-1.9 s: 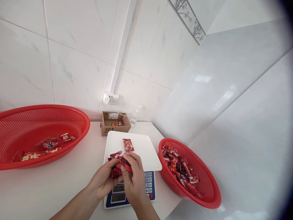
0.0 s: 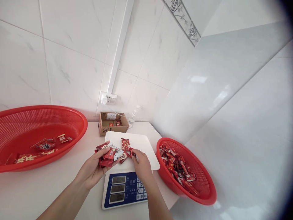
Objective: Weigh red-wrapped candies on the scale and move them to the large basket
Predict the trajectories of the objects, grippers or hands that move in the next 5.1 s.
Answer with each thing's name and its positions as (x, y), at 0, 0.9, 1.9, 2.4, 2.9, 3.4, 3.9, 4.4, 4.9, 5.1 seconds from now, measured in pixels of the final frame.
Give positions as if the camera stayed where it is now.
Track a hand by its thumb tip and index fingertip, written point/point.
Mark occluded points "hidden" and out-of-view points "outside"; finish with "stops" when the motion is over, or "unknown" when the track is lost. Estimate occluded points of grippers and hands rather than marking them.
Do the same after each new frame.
white and gold candy packet: (117, 153) (120, 156) (124, 156) (149, 154) (142, 158) (141, 154) stops
red candy with round white label: hidden hidden hidden hidden hidden hidden (114, 165) (139, 153) (131, 151) (132, 151)
larger dark red packet with white label: hidden hidden (114, 154) (108, 149) (106, 148) (104, 146) (108, 151) (104, 149) stops
left hand: (108, 148)/(109, 141) (115, 153)/(114, 145) (121, 155)/(121, 148) (114, 151)/(113, 143) (112, 150)/(112, 143) (109, 148)/(109, 140) (111, 148)/(114, 144) (104, 145)/(107, 140) stops
right hand: (134, 155)/(131, 150) (140, 146)/(138, 143) (125, 162)/(125, 149) (152, 158)/(148, 153) (146, 158)/(142, 153) (132, 163)/(128, 157) (114, 177)/(113, 164) (142, 155)/(139, 151) (134, 153)/(131, 149) (134, 153)/(131, 150)

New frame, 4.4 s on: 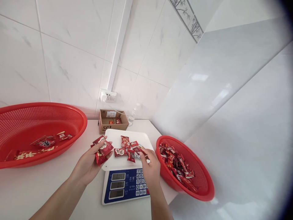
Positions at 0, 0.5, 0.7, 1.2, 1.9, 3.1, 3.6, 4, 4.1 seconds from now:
red candy with round white label: (139, 150) (131, 148) stops
larger dark red packet with white label: (103, 147) (104, 146) (104, 146) (104, 146) (116, 155) (150, 155) (153, 154) (152, 155) (150, 155)
red candy packet with gold lettering: hidden hidden hidden (99, 159) (106, 157) (95, 150) (99, 149) (102, 149) (102, 149)
left hand: (103, 142)/(106, 137) (103, 142)/(106, 137) (103, 142)/(106, 137) (104, 143)/(106, 137) (121, 153)/(120, 148) (98, 136)/(106, 140) (98, 141)/(105, 134) (106, 141)/(106, 135) (107, 141)/(107, 136)
right hand: (141, 152)/(138, 148) (134, 150)/(130, 147) (134, 150)/(130, 147) (128, 157)/(127, 154) (124, 166)/(122, 157) (151, 158)/(150, 159) (153, 158)/(152, 159) (152, 157)/(151, 158) (150, 157)/(149, 158)

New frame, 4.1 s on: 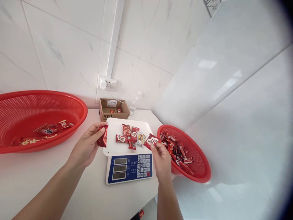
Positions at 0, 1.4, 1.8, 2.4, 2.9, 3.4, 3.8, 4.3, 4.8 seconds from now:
larger dark red packet with white label: (152, 142) (144, 142) (126, 167) (132, 161) (128, 169) (127, 168) (136, 156) (141, 171) (142, 173)
red candy packet with gold lettering: (103, 136) (110, 138) (128, 153) (129, 152) (127, 158) (125, 154) (117, 141) (126, 155) (129, 157)
left hand: (107, 128)/(107, 124) (112, 133)/(114, 127) (128, 155)/(131, 146) (131, 164)/(135, 151) (130, 170)/(128, 164) (131, 159)/(126, 162) (122, 143)/(121, 147) (132, 158)/(131, 162) (131, 163)/(123, 166)
right hand: (151, 144)/(150, 145) (147, 142)/(148, 139) (132, 159)/(130, 149) (136, 153)/(136, 156) (131, 159)/(131, 162) (133, 157)/(131, 158) (146, 151)/(142, 153) (140, 152)/(135, 152) (137, 155)/(138, 161)

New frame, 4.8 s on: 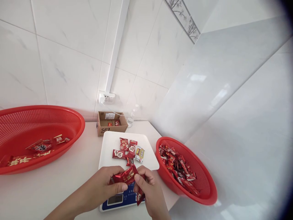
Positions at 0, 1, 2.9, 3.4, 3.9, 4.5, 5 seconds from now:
large red perforated basket: (38, 139) (38, 139) hidden hidden hidden (57, 157) (57, 157)
larger dark red packet with white label: (140, 196) (145, 207) (179, 198) (176, 202) (172, 205) (179, 176) hidden
red candy packet with gold lettering: (126, 177) (130, 191) (181, 193) (179, 195) (177, 196) (179, 169) (174, 166)
left hand: (128, 184)/(120, 187) (126, 190)/(113, 196) unknown
right hand: (134, 174)/(136, 180) (140, 188)/(144, 194) (183, 186)/(177, 183) unknown

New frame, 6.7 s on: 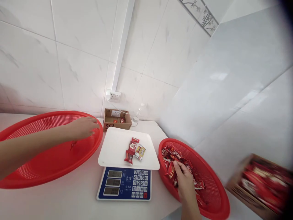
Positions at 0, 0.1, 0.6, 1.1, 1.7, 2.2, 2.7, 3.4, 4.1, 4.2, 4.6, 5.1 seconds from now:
large red perforated basket: (48, 150) (48, 150) (48, 150) (48, 150) (48, 150) (48, 150) (48, 150) (48, 150) (42, 140) (37, 133) (81, 124) (81, 124)
small red candy: (135, 141) (135, 141) (135, 141) (135, 141) (136, 140) (134, 137) (107, 135) (43, 129) stops
white and gold candy packet: (140, 152) (140, 152) (140, 152) (140, 152) (140, 152) (140, 152) (140, 152) (138, 145) (95, 145) (86, 145) (48, 144) (48, 144)
red candy with round white label: (132, 147) (132, 147) (130, 148) (110, 147) (72, 146) stops
red candy packet with gold lettering: (172, 169) (172, 170) (170, 169) (171, 169) (169, 169) (169, 171) (170, 171) (170, 171) (172, 172) (171, 172) (142, 157) (125, 142)
left hand: (94, 132)/(98, 132) (101, 136)/(107, 136) (129, 152)/(131, 149) unknown
right hand: (174, 161)/(172, 161) (174, 161)/(172, 161) (173, 162)/(172, 160) (174, 162)/(172, 162) (174, 162)/(171, 162) (174, 162)/(171, 163) (175, 162)/(172, 163) (174, 163)/(172, 163) (174, 163)/(173, 165) (173, 163)/(173, 165) (141, 145)/(141, 151) (137, 134)/(136, 135)

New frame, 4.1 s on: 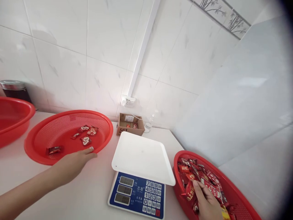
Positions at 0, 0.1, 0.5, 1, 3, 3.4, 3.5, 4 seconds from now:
large red perforated basket: (69, 137) (65, 131) (98, 126) stops
white and gold candy packet: (110, 147) (103, 146) (73, 141) stops
red candy packet with gold lettering: (190, 191) (189, 191) (154, 167) (137, 148) stops
handful of red and yellow candies: hidden hidden hidden hidden hidden hidden (218, 210) (242, 208)
left hand: (79, 160)/(96, 156) (79, 152)/(90, 152) (119, 154)/(122, 148) (111, 148)/(113, 143) unknown
right hand: (193, 181)/(192, 182) (193, 181)/(191, 182) (156, 154)/(155, 161) (150, 142)/(149, 142) (194, 202)/(190, 192) unknown

